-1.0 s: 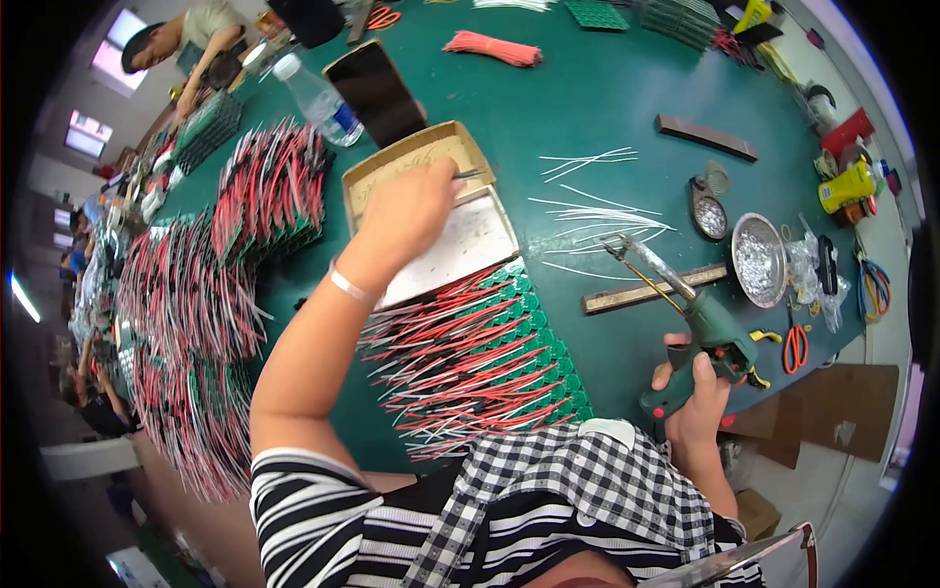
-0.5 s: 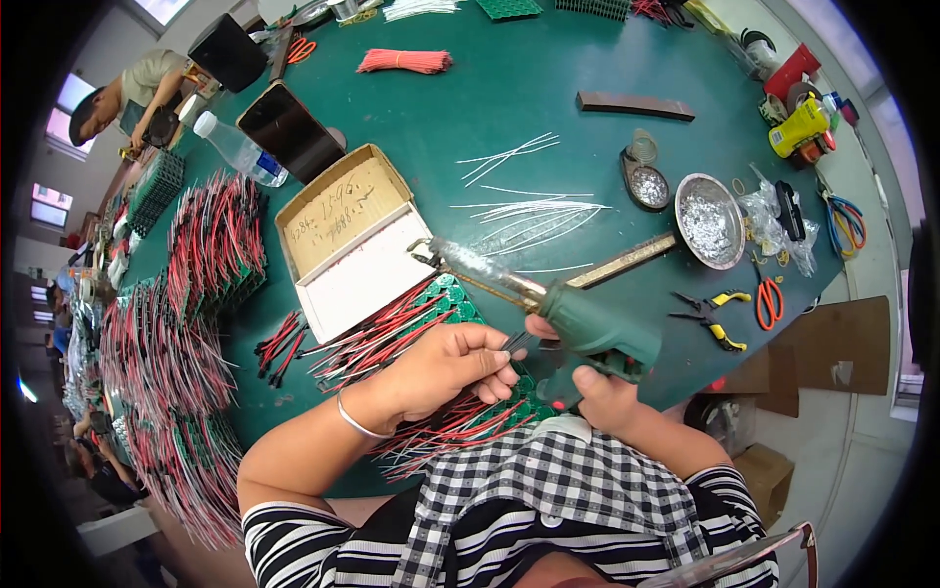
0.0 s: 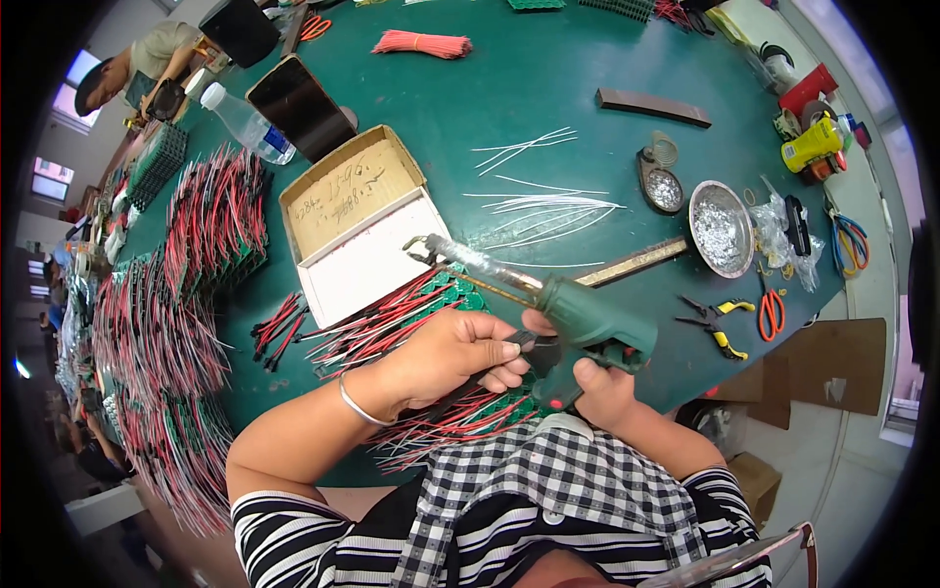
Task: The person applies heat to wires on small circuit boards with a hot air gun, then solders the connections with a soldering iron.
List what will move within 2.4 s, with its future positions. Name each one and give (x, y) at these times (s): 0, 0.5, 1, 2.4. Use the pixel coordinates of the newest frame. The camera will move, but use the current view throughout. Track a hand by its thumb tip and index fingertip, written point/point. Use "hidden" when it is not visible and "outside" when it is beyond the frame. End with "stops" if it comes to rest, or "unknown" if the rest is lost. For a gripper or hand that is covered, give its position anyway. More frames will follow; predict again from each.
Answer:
green soldering gun: (567, 304) (642, 301) (611, 290) (574, 323)
metal tweezers: (524, 345) (346, 283) (341, 302) (351, 314)
left hand: (512, 348)/(523, 350) (417, 317)/(423, 305) (424, 289)/(432, 278) (431, 291)/(437, 280)
right hand: (570, 369)/(547, 307) (639, 352)/(634, 304) (624, 336)/(604, 300) (569, 354)/(562, 336)

